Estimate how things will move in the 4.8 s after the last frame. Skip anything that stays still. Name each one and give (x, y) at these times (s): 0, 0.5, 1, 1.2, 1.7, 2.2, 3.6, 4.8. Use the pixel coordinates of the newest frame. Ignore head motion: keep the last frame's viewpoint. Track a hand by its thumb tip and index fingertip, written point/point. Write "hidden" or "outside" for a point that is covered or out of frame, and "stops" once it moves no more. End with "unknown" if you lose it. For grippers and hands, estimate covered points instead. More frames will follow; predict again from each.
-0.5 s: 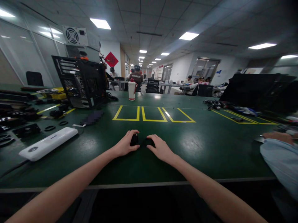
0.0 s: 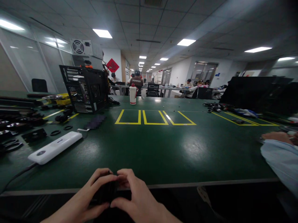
black cylindrical housing: (105, 192) (75, 175) (67, 160) (76, 158) (142, 130) (144, 128) (144, 135) (144, 135)
left hand: (105, 200)/(116, 178) (82, 175)/(87, 164) (73, 164)/(77, 149) (82, 162)/(84, 148) (144, 135)/(142, 125) (148, 133)/(147, 123) (146, 143)/(147, 130) (146, 143)/(147, 130)
right hand: (112, 209)/(115, 175) (110, 197)/(114, 169) (164, 161)/(163, 155) (164, 161)/(162, 155) (146, 131)/(145, 129) (147, 128)/(146, 125) (146, 139)/(146, 132) (146, 138)/(146, 133)

